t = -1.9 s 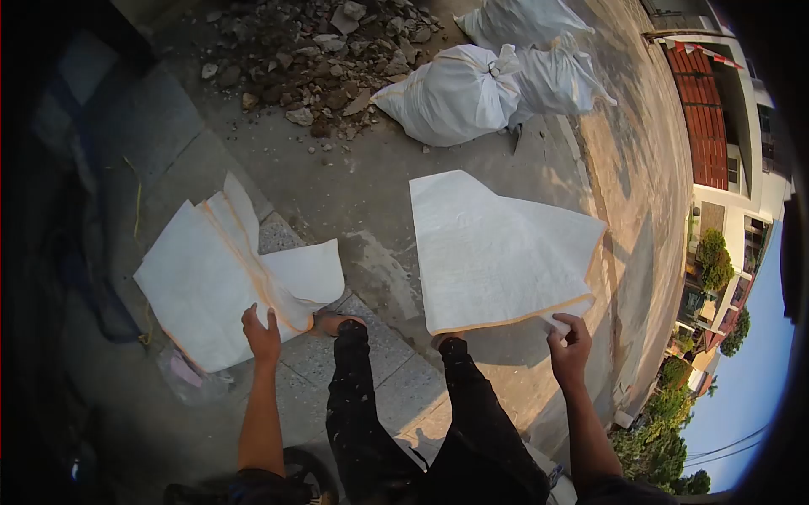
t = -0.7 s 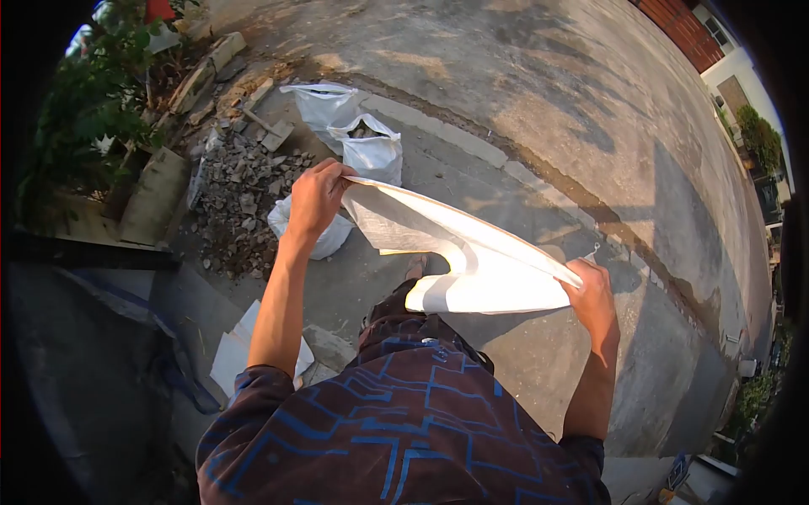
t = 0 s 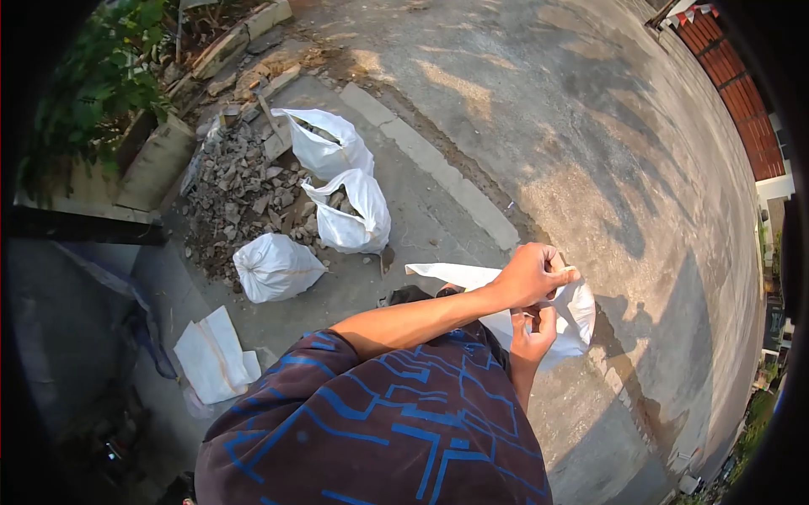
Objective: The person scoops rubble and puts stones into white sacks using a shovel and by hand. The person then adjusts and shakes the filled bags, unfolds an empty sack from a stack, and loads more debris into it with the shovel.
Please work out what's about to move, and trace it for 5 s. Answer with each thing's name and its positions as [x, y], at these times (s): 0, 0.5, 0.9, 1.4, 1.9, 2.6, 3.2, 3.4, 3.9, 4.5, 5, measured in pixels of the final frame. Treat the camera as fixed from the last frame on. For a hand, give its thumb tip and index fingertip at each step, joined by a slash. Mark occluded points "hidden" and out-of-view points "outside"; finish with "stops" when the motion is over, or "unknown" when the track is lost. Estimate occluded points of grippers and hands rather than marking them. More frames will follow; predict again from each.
white woven sack with orange stripe: [537, 313] [555, 130] [475, 25] outside outside outside outside outside outside outside outside
left hand: [578, 271]/[554, 277] [578, 110]/[572, 104] [521, 13]/[519, 16] outside outside outside outside outside outside outside outside
right hand: [516, 304]/[530, 299] [577, 113]/[572, 115] [533, 19]/[531, 23] outside outside outside outside outside outside outside outside

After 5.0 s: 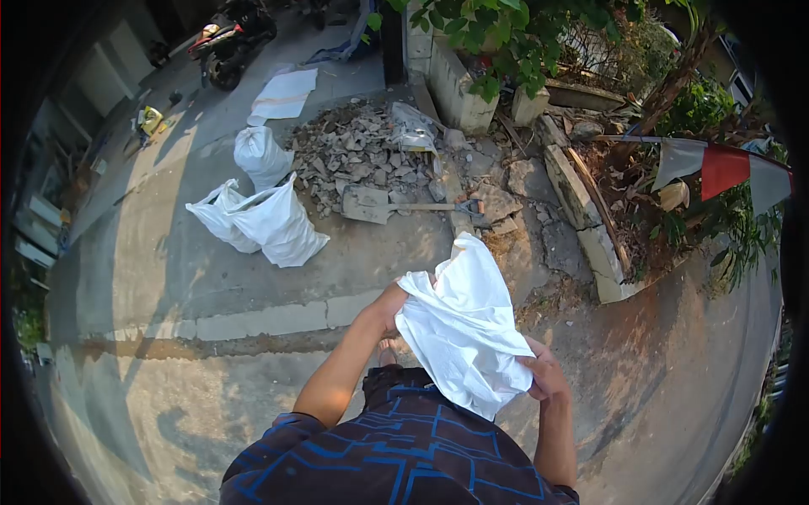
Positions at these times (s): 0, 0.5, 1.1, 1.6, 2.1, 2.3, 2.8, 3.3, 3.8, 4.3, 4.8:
white woven sack with orange stripe: [465, 326] [487, 324] [438, 302] [450, 322] [451, 343] [444, 344] [448, 333] [447, 341] [425, 332] [471, 340] [477, 329]
left hand: [425, 273]/[442, 281] [458, 306]/[437, 252] [394, 287]/[408, 276] [380, 312]/[382, 284] [366, 303]/[381, 293] [336, 302]/[367, 299] [367, 309]/[378, 287] [426, 341]/[428, 321] [367, 294]/[399, 294] [398, 312]/[397, 269] [433, 307]/[432, 263]
right hand: [517, 355]/[504, 338] [549, 324]/[539, 307] [531, 311]/[531, 299] [535, 316]/[521, 308] [565, 323]/[547, 291] [561, 366]/[548, 307] [561, 332]/[541, 300] [485, 336]/[477, 321] [490, 379]/[494, 355] [539, 359]/[534, 338] [506, 334]/[502, 307]

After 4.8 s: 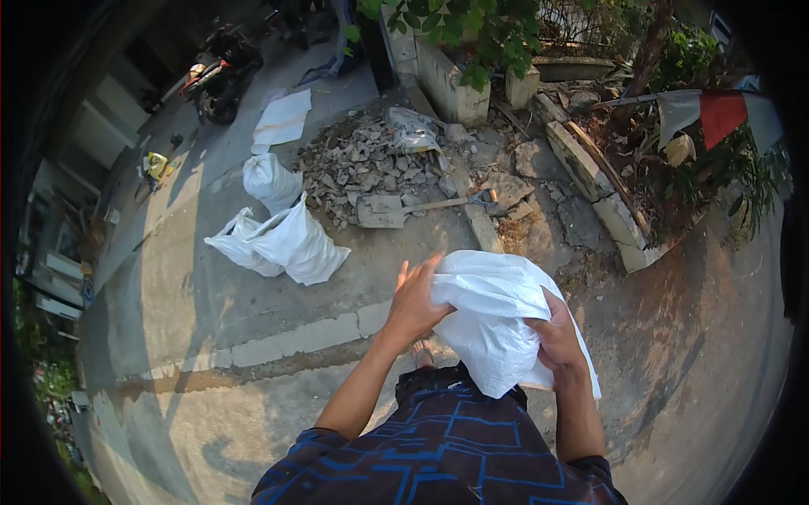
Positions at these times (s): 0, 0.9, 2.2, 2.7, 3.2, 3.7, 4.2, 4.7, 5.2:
white woven sack with orange stripe: [496, 316] [462, 266] [381, 276] [379, 201] [355, 180] [348, 158] [329, 142] [352, 160] [374, 242]
left hand: [451, 300]/[443, 257] [479, 302]/[462, 293] [329, 246]/[360, 253] [351, 211]/[345, 223] [311, 196]/[324, 201] [305, 164]/[291, 167] [306, 145]/[303, 139] [331, 176]/[326, 174] [373, 239]/[369, 255]
right hand: [523, 316]/[516, 290] [480, 320]/[483, 303] [411, 260]/[410, 219] [421, 180]/[420, 177] [397, 160]/[404, 156] [372, 141]/[373, 146] [335, 131]/[334, 124] [368, 140]/[366, 135] [436, 204]/[432, 195]

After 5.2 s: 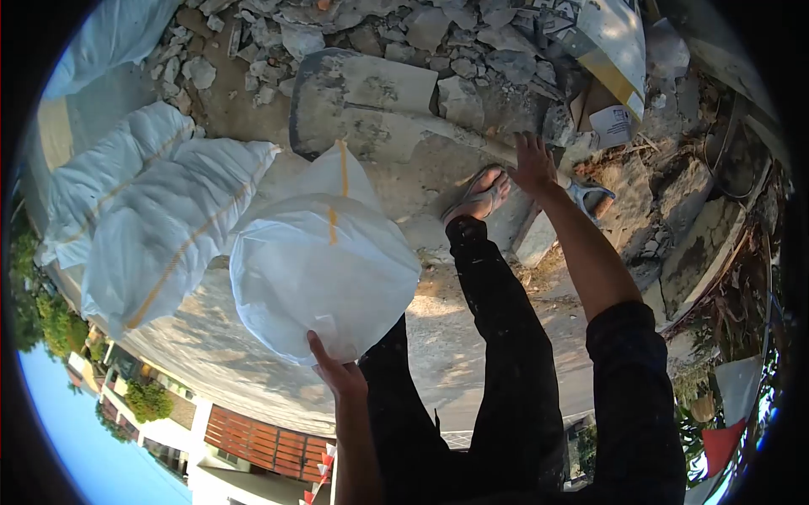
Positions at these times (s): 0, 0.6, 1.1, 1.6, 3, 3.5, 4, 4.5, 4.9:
white woven sack with orange stripe: [324, 268] [363, 303] [285, 268] [301, 264] [321, 249] [307, 263] [308, 248] [325, 253] [391, 193]
metal shovel with wooden handle: [427, 124] [441, 160] [502, 269] [419, 123] [435, 193] [488, 305] [468, 320] [413, 342] [426, 335]
left hand: [322, 334]/[311, 323] [308, 369]/[299, 347] [260, 321]/[258, 315] [280, 297]/[266, 290] [303, 278]/[279, 268] [302, 276]/[266, 260] [401, 278]/[363, 216] [431, 339]/[441, 298] [319, 295]/[315, 281]
right hand: [511, 164]/[518, 132] [497, 233]/[505, 216] [508, 340]/[517, 333] [435, 199]/[447, 194] [442, 238]/[456, 223] [488, 352]/[506, 336] [479, 376]/[500, 359] [433, 393]/[452, 367] [423, 393]/[445, 370]

